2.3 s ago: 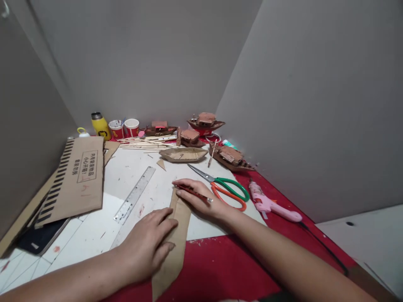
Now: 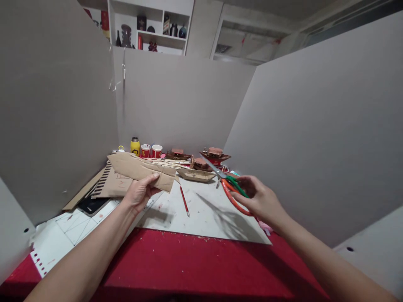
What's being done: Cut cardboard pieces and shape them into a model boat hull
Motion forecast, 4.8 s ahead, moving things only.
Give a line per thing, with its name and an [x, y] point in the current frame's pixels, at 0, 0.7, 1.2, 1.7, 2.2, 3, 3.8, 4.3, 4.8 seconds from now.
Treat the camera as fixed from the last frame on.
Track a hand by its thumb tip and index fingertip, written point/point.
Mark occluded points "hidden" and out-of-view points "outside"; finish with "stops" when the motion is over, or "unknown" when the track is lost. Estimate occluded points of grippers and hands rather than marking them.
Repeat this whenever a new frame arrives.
boat-shaped cardboard piece: [141, 171] [141, 164] [151, 157] [160, 156] [159, 159] [164, 165] [165, 167] [165, 168] [190, 201]
scissors with orange and green handles: [226, 180] [200, 206] [201, 201] [203, 199] [198, 198] [200, 201] [200, 203] [211, 190] [231, 178]
left hand: [160, 174]/[160, 170] [166, 168]/[166, 167] [175, 164]/[175, 164] [181, 162]/[179, 160] [180, 161]/[171, 154] [181, 168]/[176, 166] [183, 172]/[178, 170] [175, 167]/[179, 173] [188, 183]/[188, 185]
right hand: [230, 191]/[232, 182] [199, 217]/[195, 215] [197, 208]/[196, 213] [196, 204]/[204, 212] [191, 202]/[197, 211] [192, 206]/[200, 215] [193, 207]/[202, 218] [201, 195]/[201, 204] [215, 193]/[215, 192]

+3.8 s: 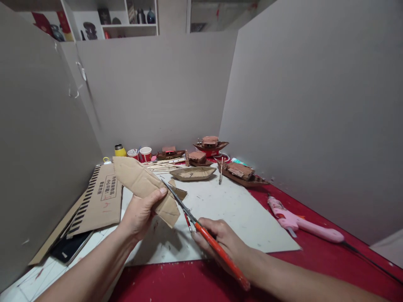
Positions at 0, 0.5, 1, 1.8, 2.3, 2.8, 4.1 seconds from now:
boat-shaped cardboard piece: [145, 185] [146, 187] [184, 226] [168, 230] [170, 230] [172, 231] [169, 240]
scissors with orange and green handles: [198, 226] [208, 205] [232, 185] [210, 209] [199, 221] [199, 220] [198, 233]
left hand: [168, 189]/[163, 185] [158, 183]/[167, 186] [178, 200]/[181, 200] [166, 189]/[161, 183] [170, 193]/[164, 188] [171, 194]/[165, 189] [163, 186]/[164, 198]
right hand: [190, 233]/[205, 244] [197, 216]/[200, 223] [215, 209]/[215, 205] [209, 216]/[198, 219] [199, 234]/[197, 238] [203, 234]/[197, 241] [190, 240]/[202, 253]

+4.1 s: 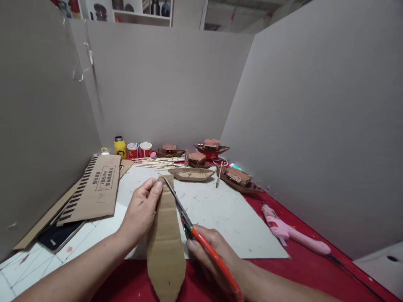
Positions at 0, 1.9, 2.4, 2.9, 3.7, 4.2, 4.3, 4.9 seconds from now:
boat-shaped cardboard piece: [166, 237] [190, 236] [192, 224] [189, 207] [184, 183] [169, 165] [163, 161] [156, 159]
scissors with orange and green handles: [194, 232] [224, 197] [232, 195] [236, 190] [242, 182] [229, 191] [220, 193] [204, 212]
left hand: [165, 181]/[164, 194] [157, 208]/[160, 194] unknown
right hand: [186, 238]/[196, 253] [203, 210]/[199, 208] [209, 204]/[207, 209] unknown

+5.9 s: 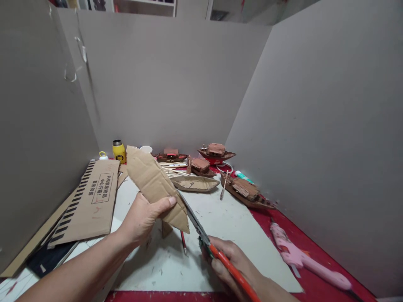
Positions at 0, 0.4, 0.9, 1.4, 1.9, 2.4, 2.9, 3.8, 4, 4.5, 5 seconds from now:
boat-shaped cardboard piece: [156, 186] [155, 188] [159, 195] [158, 195] [165, 204] [169, 211] [172, 214] [179, 231] [180, 235] [184, 240] [190, 251]
scissors with orange and green handles: [209, 245] [205, 245] [205, 248] [204, 248] [205, 249] [205, 248] [208, 249] [215, 252] [216, 253] [217, 255] [214, 251]
left hand: [175, 197]/[170, 176] [171, 192]/[171, 182] [175, 199]/[175, 191] [173, 196]/[173, 189] [180, 201]/[181, 198] [174, 195]/[171, 180] [176, 198]/[170, 180] [180, 206]/[175, 194] [180, 207]/[175, 199] [175, 199]/[176, 199] [183, 207]/[184, 209]
right hand: [211, 261]/[212, 267] [204, 256]/[211, 265] [199, 255]/[204, 265] [199, 259]/[211, 270] [199, 258]/[207, 269] [197, 257]/[205, 267] [199, 263]/[209, 271] [203, 262]/[204, 267] [205, 265]/[204, 271] [200, 266]/[203, 264] [204, 264]/[201, 264]

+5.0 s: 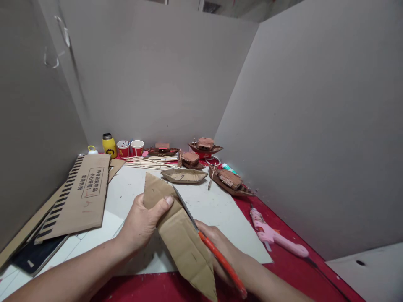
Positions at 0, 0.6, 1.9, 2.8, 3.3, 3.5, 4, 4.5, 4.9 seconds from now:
boat-shaped cardboard piece: [179, 235] [176, 235] [174, 212] [192, 196] [203, 216] [185, 189] [146, 170] [151, 175] [153, 179]
scissors with orange and green handles: [201, 234] [201, 237] [207, 216] [240, 207] [250, 202] [227, 207] [199, 228] [198, 229] [198, 232]
left hand: [173, 196]/[174, 198] [170, 193]/[171, 196] [154, 176]/[161, 174] [170, 192]/[167, 186] [190, 245]/[189, 248] [184, 211]/[187, 217] [160, 183]/[159, 176] [169, 190]/[169, 184] [168, 191]/[169, 187]
right hand: [191, 246]/[189, 246] [193, 244]/[192, 252] [201, 223]/[192, 235] [221, 205]/[210, 208] [221, 207]/[216, 208] [212, 209]/[206, 214] [195, 244]/[190, 234] [194, 239]/[190, 242] [195, 239]/[192, 244]

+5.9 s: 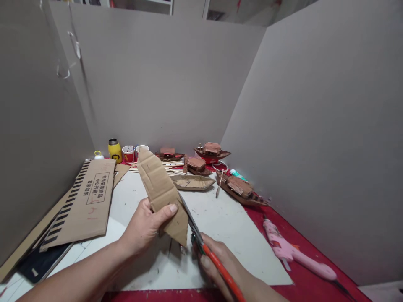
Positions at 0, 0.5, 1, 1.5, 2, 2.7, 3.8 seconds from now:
boat-shaped cardboard piece: [162, 194] [161, 197] [165, 204] [169, 216] [171, 221] [176, 230] [177, 239]
scissors with orange and green handles: [204, 247] [204, 247] [204, 248] [205, 250] [207, 253] [207, 254] [209, 258]
left hand: [178, 205]/[181, 203] [171, 196]/[176, 194] [177, 202]/[180, 200] [175, 201]/[177, 200] [176, 205]/[179, 204] [177, 206]/[179, 202] [169, 195]/[169, 192]
right hand: [197, 257]/[197, 261] [198, 258]/[206, 267] [197, 258]/[206, 266] [194, 261]/[204, 265] [192, 266]/[207, 271] [193, 268]/[205, 270] [190, 268]/[197, 268]

